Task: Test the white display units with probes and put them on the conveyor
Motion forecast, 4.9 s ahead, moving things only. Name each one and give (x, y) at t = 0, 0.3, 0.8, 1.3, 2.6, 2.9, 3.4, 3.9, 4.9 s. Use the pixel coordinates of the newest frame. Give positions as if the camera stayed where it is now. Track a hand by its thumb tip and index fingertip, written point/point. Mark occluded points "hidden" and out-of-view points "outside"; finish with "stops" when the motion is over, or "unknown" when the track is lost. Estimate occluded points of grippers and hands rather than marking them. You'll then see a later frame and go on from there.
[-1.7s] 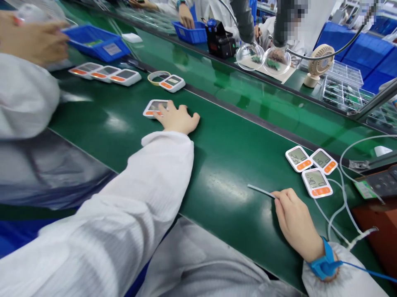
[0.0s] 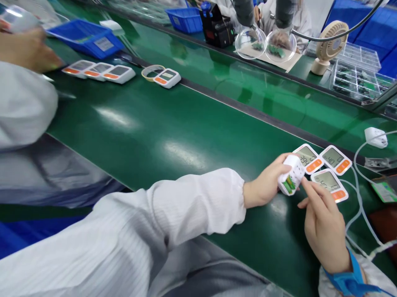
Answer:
white display unit with orange buttons: (291, 174) (294, 184) (297, 187) stops
thin translucent probe tube: (298, 194) (302, 194) (306, 192) (306, 194) (306, 194) (306, 194) (306, 194) (306, 194) hidden
left hand: (292, 166)/(298, 155) (306, 178)/(309, 172) (306, 182)/(311, 175) (307, 183)/(314, 180) (306, 183)/(314, 180) (307, 183)/(314, 179) (307, 182)/(313, 177) (307, 185)/(313, 178) (306, 187)/(317, 180)
right hand: (311, 200)/(301, 180) (305, 196)/(304, 197) (309, 194)/(308, 197) (307, 196)/(305, 200) (309, 197)/(308, 202) (309, 196)/(309, 202) (309, 197)/(307, 203) stops

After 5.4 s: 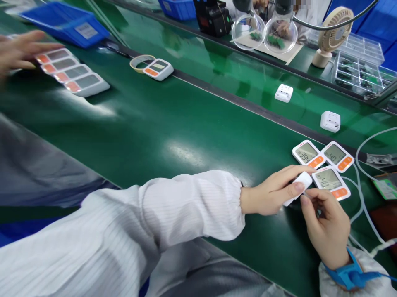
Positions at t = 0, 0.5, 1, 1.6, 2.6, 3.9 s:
white display unit with orange buttons: (298, 187) (299, 188) (299, 189) (299, 190) (307, 182) (307, 185)
left hand: (308, 185)/(318, 173) (308, 187)/(317, 176) (308, 191)/(316, 180) (306, 194)/(318, 181) (310, 201)/(311, 159) (306, 201)/(318, 165)
right hand: (305, 196)/(304, 198) (306, 195)/(305, 200) (304, 197)/(305, 204) (304, 197)/(304, 202) (315, 193)/(317, 172) (313, 193)/(311, 174)

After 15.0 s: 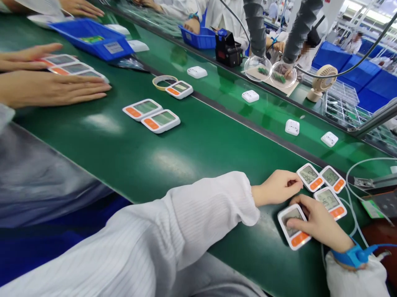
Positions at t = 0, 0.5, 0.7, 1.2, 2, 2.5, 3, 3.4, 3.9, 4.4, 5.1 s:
white display unit with orange buttons: (295, 226) (312, 200) (311, 193) (308, 189) (294, 162) (296, 160) stops
white display unit with orange buttons: (330, 203) hidden hidden hidden (327, 199) (321, 210) (312, 193) (309, 187) (289, 151) (278, 143) (283, 150)
white display unit with orange buttons: (310, 177) (310, 177) (310, 177) (310, 177) (310, 177) (310, 177) (310, 177) (310, 177) (310, 177) (310, 177) (318, 182)
thin translucent probe tube: (323, 254) (321, 247) (318, 235) (311, 242) (293, 249) stops
thin translucent probe tube: hidden hidden hidden hidden hidden hidden hidden (318, 200) (303, 202) (308, 191) (308, 191)
left hand: (301, 186)/(299, 193) (313, 208)/(313, 197) (315, 197)/(312, 195) (313, 193)/(307, 191) (294, 171)/(290, 161) (285, 158)/(286, 160) (310, 199)/(305, 192) (311, 196)/(303, 190) (286, 153)/(286, 149) (272, 140)/(273, 137) (302, 190)/(298, 195)
right hand: (286, 217)/(288, 208) (319, 199)/(321, 195) (325, 202)/(322, 191) (315, 197)/(318, 185) (323, 194)/(326, 186) (309, 200)/(320, 197) (328, 189)/(310, 192) (309, 198)/(306, 204) (293, 202)/(290, 196) (307, 193)/(310, 185) (311, 189)/(328, 184)

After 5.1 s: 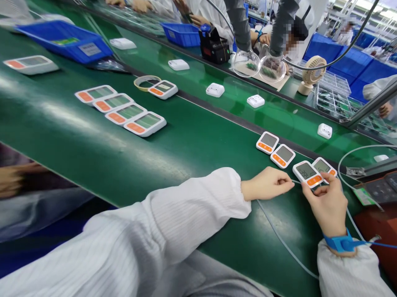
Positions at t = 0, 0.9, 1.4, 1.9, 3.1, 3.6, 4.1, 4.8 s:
white display unit with orange buttons: (308, 174) (292, 182) (285, 157) (256, 123) (254, 135) stops
white display unit with orange buttons: (324, 168) (324, 168) (324, 168) (324, 168) (310, 178) (290, 180) (293, 184) (242, 117)
thin translucent probe tube: hidden (303, 199) (286, 198) (278, 200) hidden hidden hidden hidden
thin translucent probe tube: (350, 217) (350, 217) (350, 217) (350, 217) (351, 221) (338, 217) (338, 198) (336, 197)
left hand: (293, 183)/(290, 189) (296, 175)/(295, 188) (287, 151)/(282, 161) (258, 128)/(257, 123) (303, 190)/(303, 186) (300, 176)/(296, 180) (302, 186)/(297, 180) (243, 124)/(236, 107)
right hand: (303, 181)/(320, 175) (304, 189)/(298, 191) (288, 196)/(283, 195) (287, 192)/(286, 183) (302, 185)/(324, 167) (300, 187)/(294, 183) (297, 187)/(296, 186) (286, 192)/(287, 191)

